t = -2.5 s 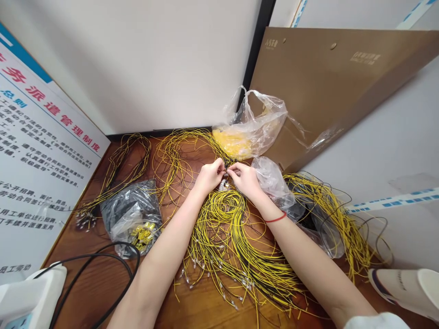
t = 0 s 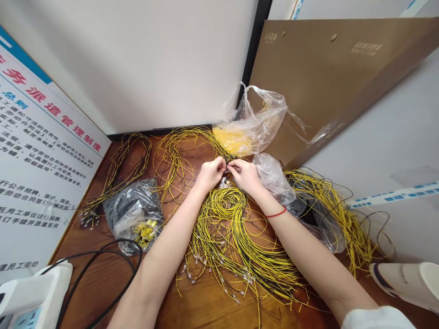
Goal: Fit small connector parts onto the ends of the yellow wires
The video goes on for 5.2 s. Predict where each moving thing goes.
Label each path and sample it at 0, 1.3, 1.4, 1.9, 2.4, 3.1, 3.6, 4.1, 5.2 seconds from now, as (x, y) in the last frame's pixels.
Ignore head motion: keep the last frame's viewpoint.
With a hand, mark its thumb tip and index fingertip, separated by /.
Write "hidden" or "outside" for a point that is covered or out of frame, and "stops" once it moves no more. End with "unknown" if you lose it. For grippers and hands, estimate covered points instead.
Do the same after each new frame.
right hand: (228, 167)/(226, 169) (227, 166)/(227, 169) (227, 167)/(226, 170) (228, 166)/(227, 168) (228, 166)/(227, 169) (228, 166)/(227, 168) (228, 166)/(226, 168) (229, 165)/(227, 168) (238, 162)/(233, 158)

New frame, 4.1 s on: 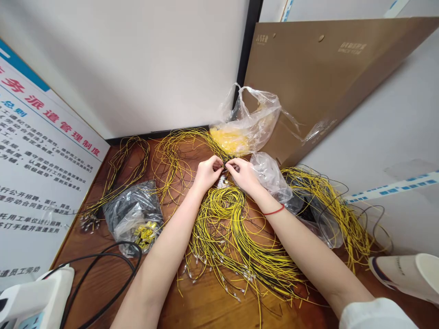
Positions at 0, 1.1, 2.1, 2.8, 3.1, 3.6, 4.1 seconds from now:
left hand: (222, 169)/(222, 166) (225, 168)/(224, 164) (211, 157)/(213, 158) (226, 166)/(227, 167) (233, 175)/(233, 171) (232, 173)/(233, 174) (231, 173)/(233, 176)
right hand: (226, 165)/(225, 168) (236, 162)/(230, 158) (245, 166)/(239, 166) (240, 175)/(234, 175) (241, 176)/(234, 174) (311, 226)/(307, 226) (301, 213)/(296, 214)

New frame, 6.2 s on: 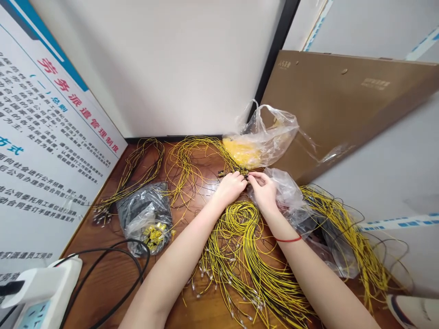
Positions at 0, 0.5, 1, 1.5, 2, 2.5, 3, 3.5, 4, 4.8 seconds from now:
thin yellow wire: hidden hidden hidden hidden hidden hidden hidden (227, 255) (234, 250) (303, 213)
left hand: (244, 186)/(244, 186) (206, 157)/(211, 157) (228, 175)/(229, 173) (230, 172)/(230, 173) (268, 193)/(276, 190) (281, 205)/(285, 198) (230, 265)/(229, 257) (222, 257)/(224, 258) (226, 253)/(223, 251) (228, 217)/(229, 219)
right hand: (248, 176)/(249, 175) (249, 176)/(249, 175) (248, 176)/(249, 175) (250, 177)/(250, 175) (272, 193)/(265, 192) (330, 242)/(313, 235) (230, 265)/(225, 263) (232, 259)/(227, 254) (250, 251)/(243, 255) unknown

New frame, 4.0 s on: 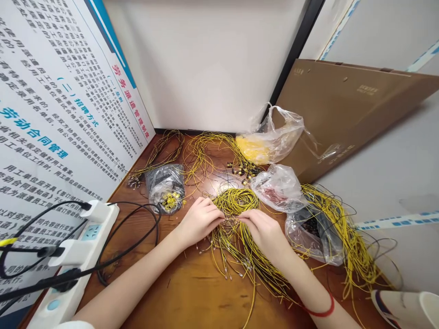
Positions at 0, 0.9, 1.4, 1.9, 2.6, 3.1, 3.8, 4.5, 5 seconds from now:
thin yellow wire: (231, 218) (295, 196) (246, 192) (235, 180) (215, 126) (191, 101) (187, 108) (241, 172) (247, 174)
left hand: (224, 219)/(223, 219) (230, 195)/(231, 197) (243, 186)/(246, 196) (248, 163)/(249, 175) (231, 129)/(236, 147) unknown

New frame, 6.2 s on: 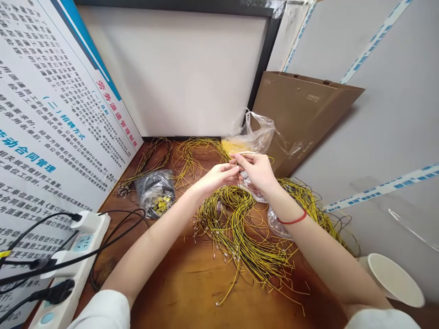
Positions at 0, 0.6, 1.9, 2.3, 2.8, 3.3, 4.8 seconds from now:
thin yellow wire: (238, 163) (239, 171) (226, 198) (205, 205) (210, 199) (209, 202) (208, 205)
left hand: (241, 165)/(242, 172) (217, 185)/(214, 191) (222, 185)/(220, 191) (220, 193)/(215, 201) (168, 196)/(166, 200) (165, 206)/(163, 203) (158, 195)/(155, 196)
right hand: (233, 155)/(230, 157) (266, 152)/(262, 157) unknown

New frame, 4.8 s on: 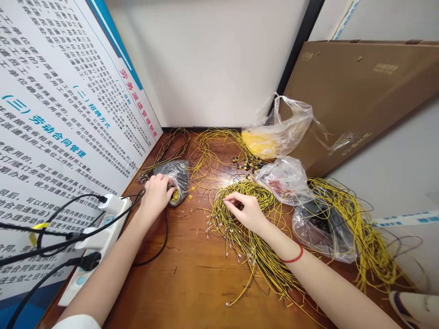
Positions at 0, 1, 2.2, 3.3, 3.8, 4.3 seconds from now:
thin yellow wire: (224, 201) (225, 177) (224, 180) stops
left hand: (173, 186)/(171, 186) (220, 173)/(220, 172) (223, 178)/(221, 175) (226, 181)/(223, 178) (227, 182)/(225, 179) (227, 184)/(226, 180)
right hand: (226, 202)/(224, 204) (227, 178)/(223, 178) (226, 181)/(222, 182) (226, 181)/(223, 182) (228, 181)/(227, 179) (228, 183)/(227, 179)

